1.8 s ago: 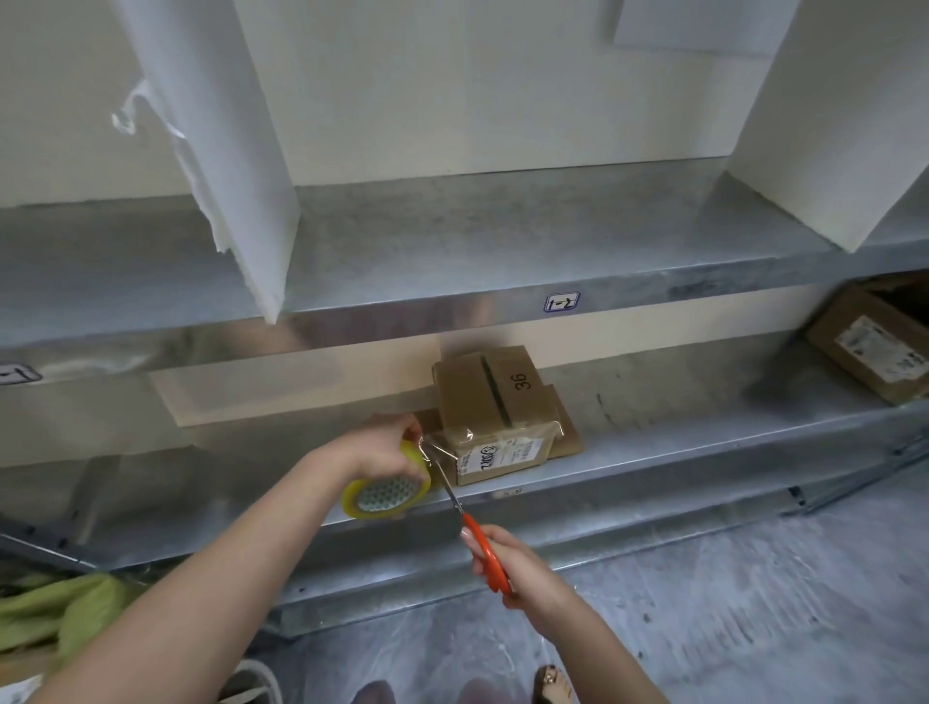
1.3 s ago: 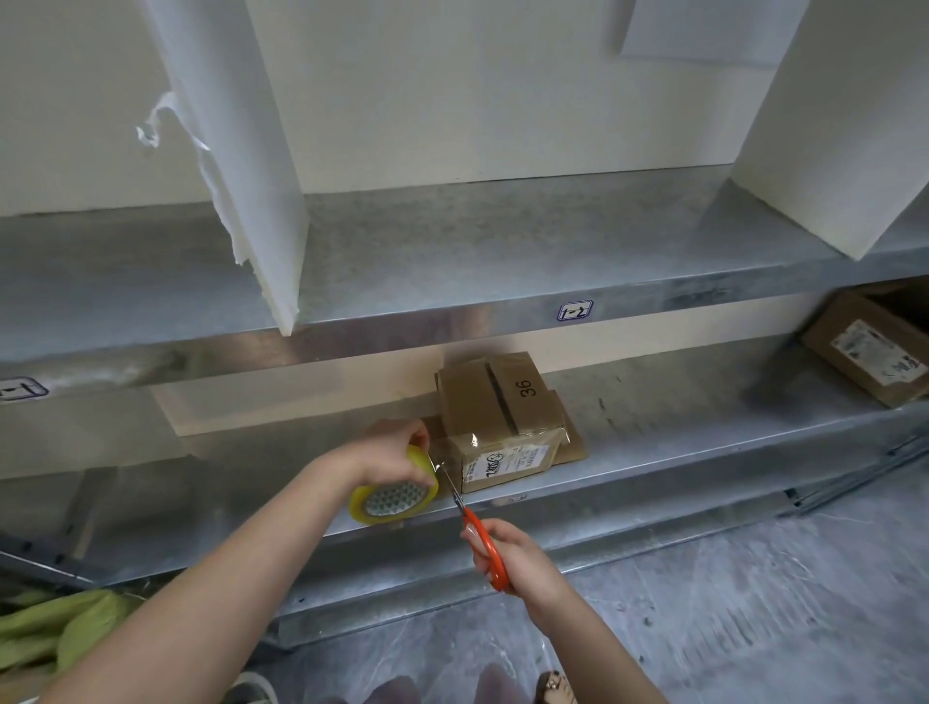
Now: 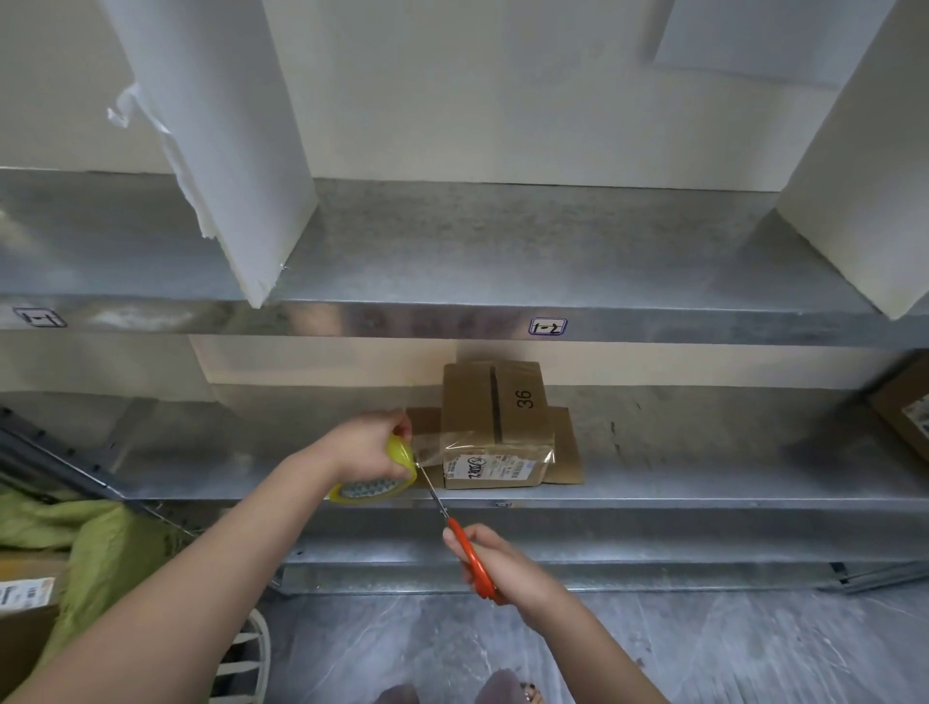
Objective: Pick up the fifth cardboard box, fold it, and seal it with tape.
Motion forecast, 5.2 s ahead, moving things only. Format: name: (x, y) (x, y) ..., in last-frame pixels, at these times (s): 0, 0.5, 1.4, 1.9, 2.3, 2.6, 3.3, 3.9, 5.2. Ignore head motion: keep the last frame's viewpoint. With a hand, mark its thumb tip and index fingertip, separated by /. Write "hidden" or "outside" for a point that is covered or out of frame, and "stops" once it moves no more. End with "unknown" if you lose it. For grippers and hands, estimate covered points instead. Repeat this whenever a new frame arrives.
yellow tape roll: (373, 472) (375, 472) (374, 465) (386, 476) (385, 483) (383, 465) (382, 440) (366, 427) (358, 433)
red-handled scissors: (456, 533) (450, 523) (518, 522) (630, 463) (616, 452) (623, 456) stops
left hand: (412, 472)/(407, 435) (413, 469)/(409, 432) (409, 465)/(406, 431) (416, 469)/(408, 437) (416, 475)/(405, 442) (418, 459)/(408, 425) (402, 458)/(406, 429) (387, 445)/(401, 421) (405, 435)/(403, 435)
right hand: (443, 528)/(447, 545) (435, 514)/(432, 537) (509, 546)/(525, 506) (627, 476)/(645, 451) (629, 461)/(632, 443) (550, 468)/(550, 434) (511, 472)/(510, 432) (511, 470)/(506, 426) (502, 469)/(504, 425)

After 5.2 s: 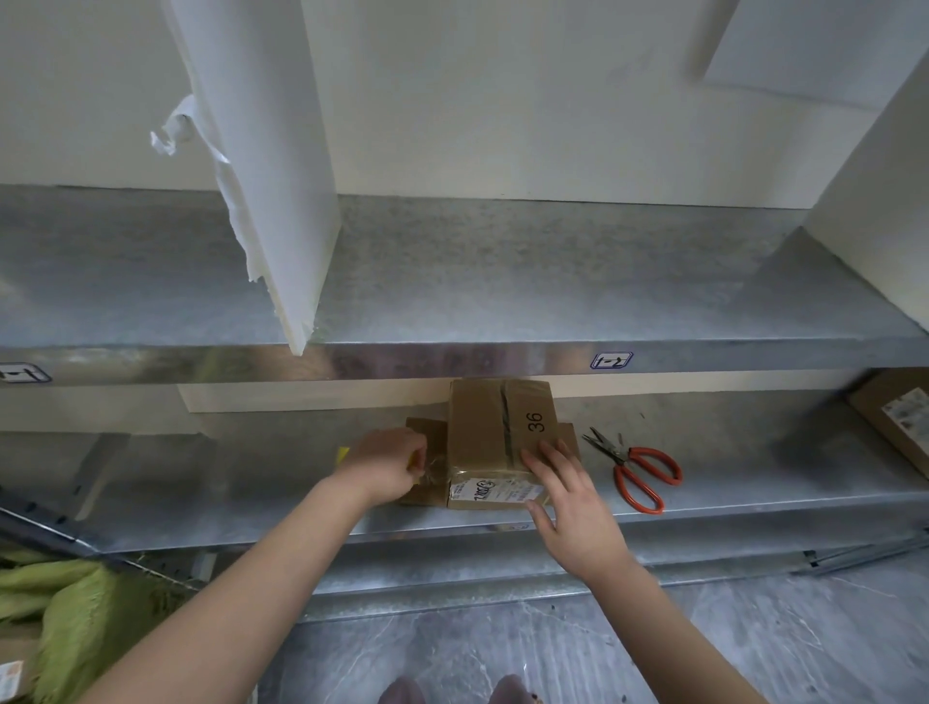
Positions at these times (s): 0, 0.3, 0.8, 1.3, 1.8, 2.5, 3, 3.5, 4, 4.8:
yellow tape roll: (370, 464) (370, 452) (363, 452) (340, 497) (319, 528) (291, 488) stops
left hand: (420, 464)/(419, 463) (416, 459)/(421, 455) (391, 454)/(391, 450) (358, 498)/(350, 493) (336, 545)/(323, 463) (336, 516)/(325, 467) (315, 521)/(322, 463) (327, 516)/(323, 463) (481, 528)/(465, 473) (490, 482)/(465, 442)
right hand: (527, 495)/(526, 448) (531, 495)/(528, 447) (514, 487)/(517, 443) (349, 514)/(362, 494) (361, 504)/(363, 511) (352, 518)/(360, 527) (358, 502)/(364, 512) (351, 509)/(361, 505) (512, 516)/(500, 476) (543, 486)/(552, 456)

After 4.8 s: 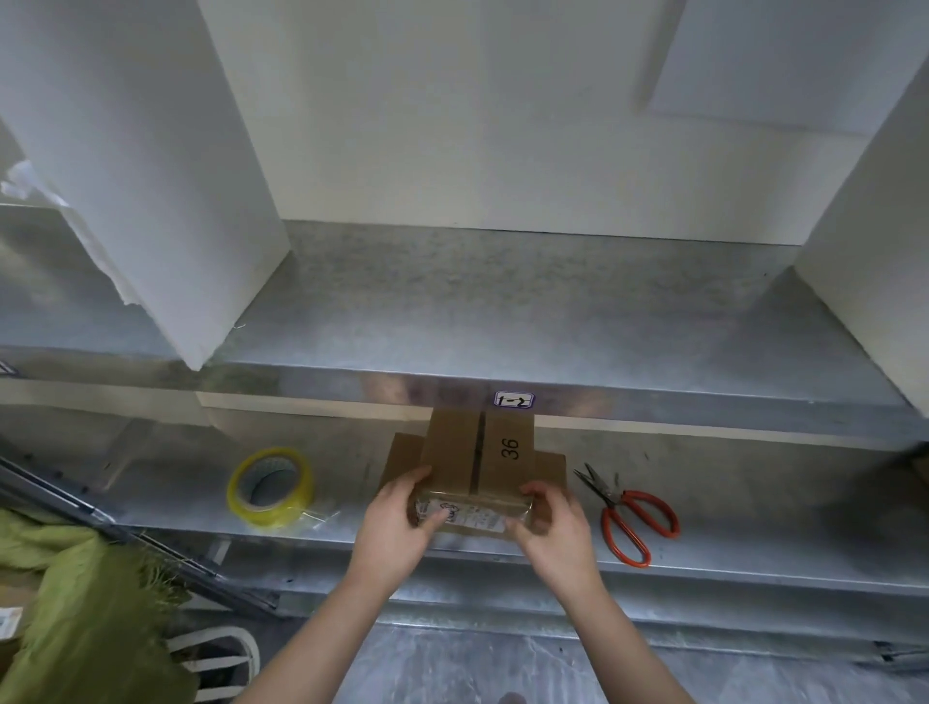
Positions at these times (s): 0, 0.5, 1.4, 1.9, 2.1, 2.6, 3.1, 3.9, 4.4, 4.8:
small cardboard box marked 36: (476, 470) (476, 470) (476, 470) (480, 468) (483, 469) (474, 484) (477, 474) (511, 487) (620, 528) (805, 592)
left hand: (447, 508)/(430, 464) (462, 502)/(430, 463) (440, 501)/(445, 454) (455, 492)/(423, 432) (452, 488)/(428, 440) (450, 492)/(422, 433) (436, 505)/(417, 449) (438, 528)/(422, 479) (448, 540)/(458, 480) (657, 625)/(661, 552)
right hand: (501, 519)/(516, 489) (487, 509)/(518, 484) (518, 511)/(521, 487) (505, 503)/(523, 472) (513, 489)/(539, 452) (514, 505)/(534, 461) (521, 523)/(543, 457) (554, 514)/(541, 531) (665, 607)/(662, 580) (875, 679)/(892, 675)

